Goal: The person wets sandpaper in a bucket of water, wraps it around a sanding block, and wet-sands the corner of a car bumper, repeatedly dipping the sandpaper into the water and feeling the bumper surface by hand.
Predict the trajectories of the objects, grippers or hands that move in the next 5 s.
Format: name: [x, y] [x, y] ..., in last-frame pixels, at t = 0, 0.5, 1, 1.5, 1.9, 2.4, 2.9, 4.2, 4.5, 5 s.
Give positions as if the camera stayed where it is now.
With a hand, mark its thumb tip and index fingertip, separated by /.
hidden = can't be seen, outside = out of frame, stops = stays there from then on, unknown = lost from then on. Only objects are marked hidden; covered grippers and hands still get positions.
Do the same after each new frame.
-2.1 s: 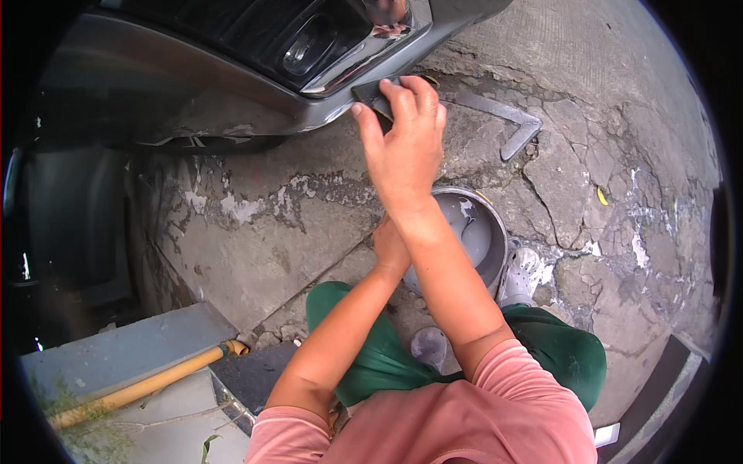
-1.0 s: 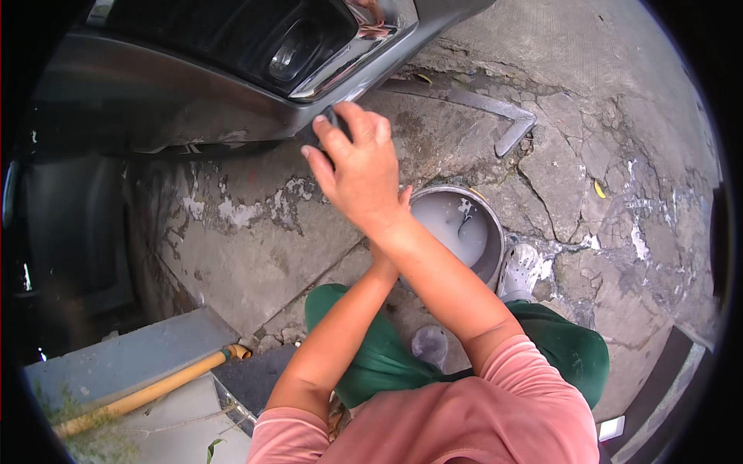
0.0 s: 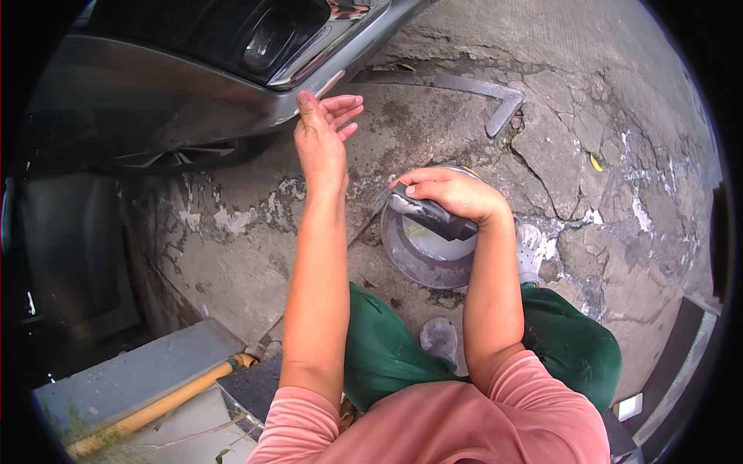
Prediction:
black sandpaper wrapped around a sanding block: [430, 213] [438, 232] [459, 211] [446, 195] [410, 181] [433, 180] [421, 199] [386, 135] [323, 108] [321, 94]
left hand: [298, 88]/[352, 99] [351, 191]/[383, 189] [402, 184]/[409, 171] [416, 219]/[409, 182] [386, 183]/[413, 185] [408, 188]/[440, 193] [394, 194]/[408, 208] [414, 189]/[410, 179] [405, 191]/[395, 187] [401, 195]/[392, 191]
right hand: [412, 190]/[398, 188] [420, 218]/[434, 214] [450, 178]/[453, 189] [466, 130]/[446, 155] [418, 200]/[419, 136] [427, 211]/[423, 155] [419, 174]/[428, 128] [369, 135]/[403, 105] [307, 116]/[355, 83] [297, 113]/[346, 75]

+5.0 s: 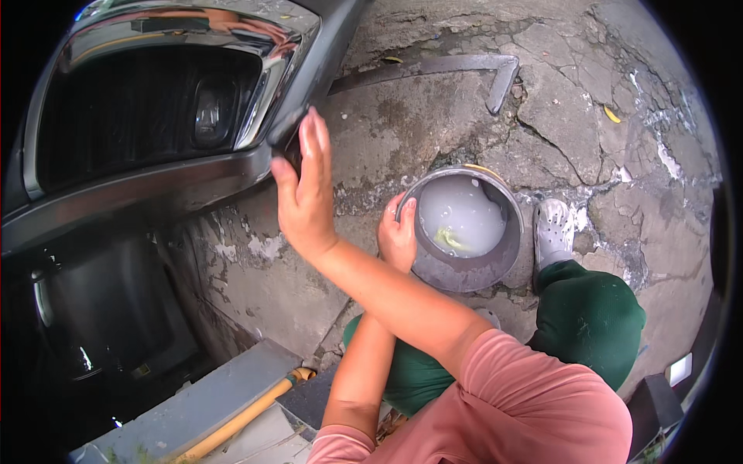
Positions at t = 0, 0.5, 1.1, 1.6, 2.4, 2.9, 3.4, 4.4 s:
black sandpaper wrapped around a sanding block: [289, 137] [401, 181] [323, 177] [283, 175] [282, 149] [299, 139] [285, 166] [289, 159]
left hand: [411, 201]/[403, 197] [408, 224]/[395, 202] [325, 376]/[325, 329] [266, 364]/[277, 334] [255, 347]/[276, 323] [261, 344]/[277, 326] [258, 354]/[279, 327] [269, 345]/[286, 326]
right hand: [273, 161]/[306, 110] [424, 154]/[432, 148] [331, 147]/[326, 157] [315, 129]/[301, 148] [301, 136]/[302, 150] [300, 130]/[307, 138] [290, 148]/[305, 142] [283, 154]/[304, 139]

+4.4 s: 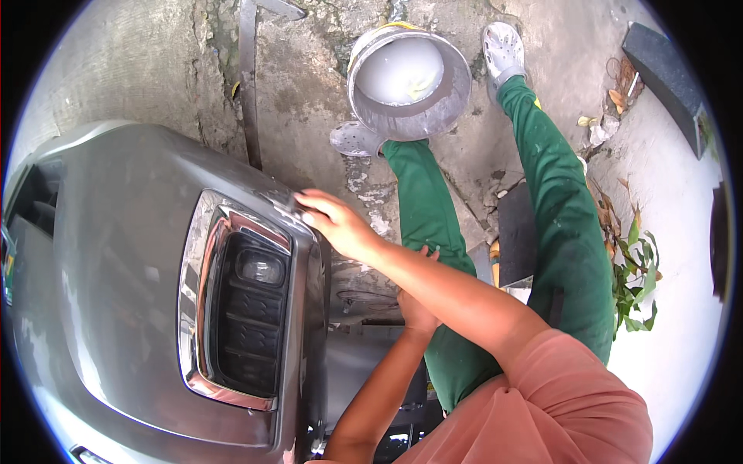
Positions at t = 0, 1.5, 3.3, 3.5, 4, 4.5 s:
black sandpaper wrapped around a sanding block: [305, 211] [287, 205] [364, 159] [411, 91] [327, 219] [299, 208]
left hand: [440, 275]/[434, 254] [443, 275]/[434, 252] [435, 271]/[426, 253] [438, 273]/[431, 255] [439, 283]/[427, 269] [443, 291]/[430, 280]
right hand: [300, 215]/[293, 195] [302, 223]/[289, 200] [340, 143]/[354, 128] [402, 65]/[404, 75] [328, 225]/[315, 202] [308, 232]/[291, 206]

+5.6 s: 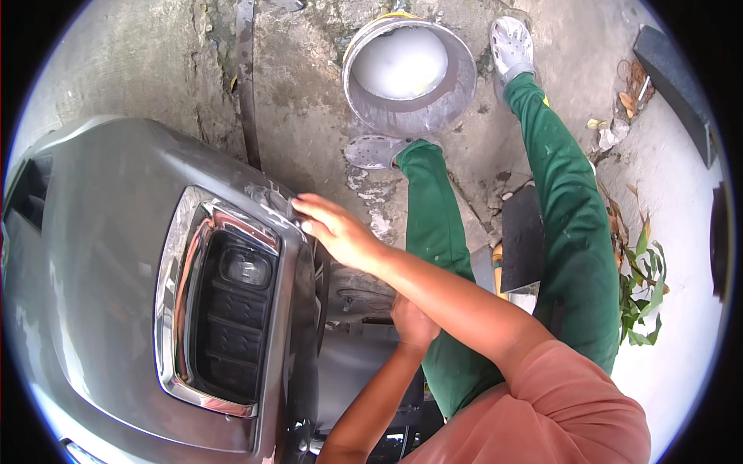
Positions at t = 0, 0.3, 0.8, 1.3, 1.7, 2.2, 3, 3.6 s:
black sandpaper wrapped around a sanding block: [301, 215] [292, 211] [282, 208] [278, 198] [278, 191] [287, 195] hidden hidden
left hand: [442, 295]/[429, 283] [442, 295]/[431, 283] [443, 291]/[430, 280] [441, 291]/[430, 280] [446, 291]/[436, 280] [450, 289]/[438, 276] [403, 274]/[392, 254] [494, 380]/[494, 366]
right hand: [301, 219]/[292, 197] [295, 219]/[285, 195] [290, 217]/[274, 193] [288, 214]/[274, 192] [284, 201]/[272, 180] [287, 202]/[276, 181] [276, 190]/[267, 167] [483, 139]/[487, 110]

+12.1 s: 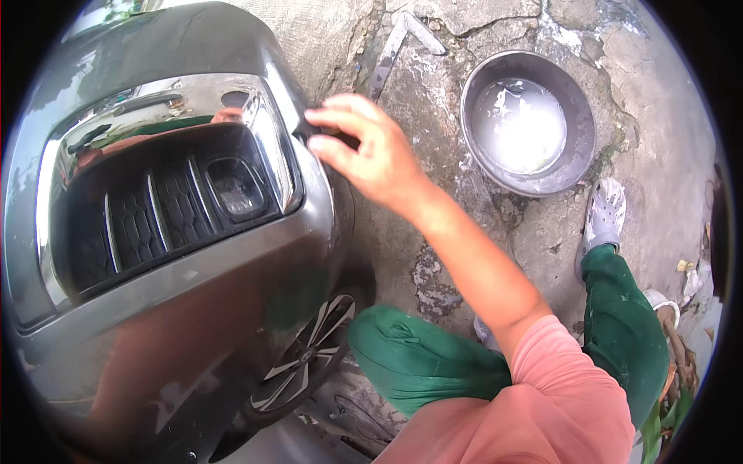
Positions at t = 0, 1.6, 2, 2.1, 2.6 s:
black sandpaper wrapped around a sanding block: [317, 130] [332, 179] [325, 157] [300, 107] [487, 67]
right hand: [315, 159]/[313, 131] [340, 199]/[320, 174] [329, 173]/[314, 148] [311, 131]/[296, 107] [527, 24]/outside

